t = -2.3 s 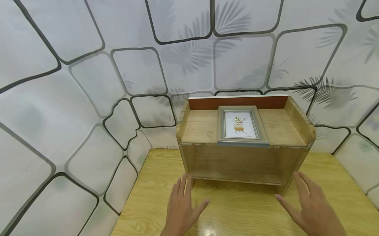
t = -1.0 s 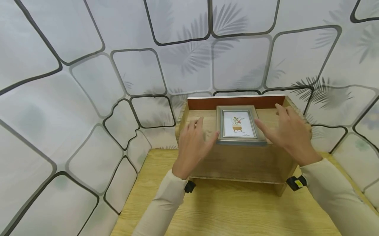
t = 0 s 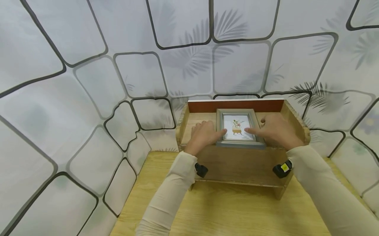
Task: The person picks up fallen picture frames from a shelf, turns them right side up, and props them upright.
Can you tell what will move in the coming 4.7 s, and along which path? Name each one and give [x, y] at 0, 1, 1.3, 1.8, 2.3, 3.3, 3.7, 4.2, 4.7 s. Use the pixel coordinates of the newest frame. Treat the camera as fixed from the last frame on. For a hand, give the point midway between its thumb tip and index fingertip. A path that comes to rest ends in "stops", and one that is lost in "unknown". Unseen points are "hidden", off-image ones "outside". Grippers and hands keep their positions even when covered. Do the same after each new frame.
silver picture frame with plant print: [238, 127] [239, 125] [239, 121] [241, 113] [244, 103] [248, 103] stops
left hand: [220, 134] [220, 133] [219, 130] [223, 118] [226, 109] [228, 112] [225, 109] stops
right hand: [253, 130] [253, 131] [252, 125] [255, 119] [259, 107] [263, 107] [264, 105] [244, 77] [232, 83]

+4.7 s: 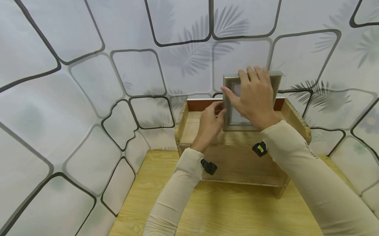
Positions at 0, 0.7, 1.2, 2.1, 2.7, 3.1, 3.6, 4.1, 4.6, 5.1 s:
silver picture frame with plant print: [249, 103] [249, 101] [248, 101] [249, 101] [250, 101] [251, 102] [250, 103] [249, 103] [247, 102] [240, 103]
left hand: [225, 106] [227, 109] [228, 110] [233, 112] [239, 114] [240, 114] [237, 121] [240, 124] [236, 126] [222, 123]
right hand: [232, 81] [232, 83] [235, 83] [238, 84] [242, 85] [243, 85] [246, 85] [245, 85] [241, 85] [230, 86]

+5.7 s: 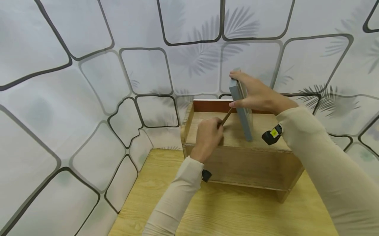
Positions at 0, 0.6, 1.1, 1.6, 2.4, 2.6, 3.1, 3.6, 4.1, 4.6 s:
silver picture frame with plant print: [243, 105] [241, 105] [241, 105] [241, 106] [243, 106] [244, 106] [246, 105] [248, 105] [251, 105] [254, 105]
left hand: [221, 125] [220, 125] [232, 118] [247, 128] [244, 126] [244, 125] [240, 126] [237, 123] [235, 123] [233, 117]
right hand: [229, 89] [226, 90] [234, 68] [231, 71] [236, 74] [238, 75] [241, 74] [248, 73] [256, 73] [262, 73]

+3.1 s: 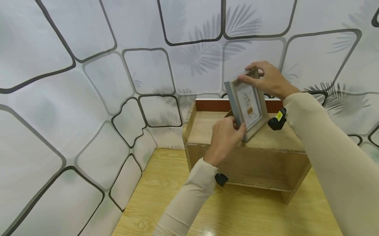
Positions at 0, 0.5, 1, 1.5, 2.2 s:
silver picture frame with plant print: [248, 104] [250, 105] [253, 104] [256, 104] [257, 103]
left hand: [242, 126] [238, 123] [236, 122] [235, 117] [235, 115]
right hand: [243, 73] [250, 71] [258, 72] [264, 71] [266, 72]

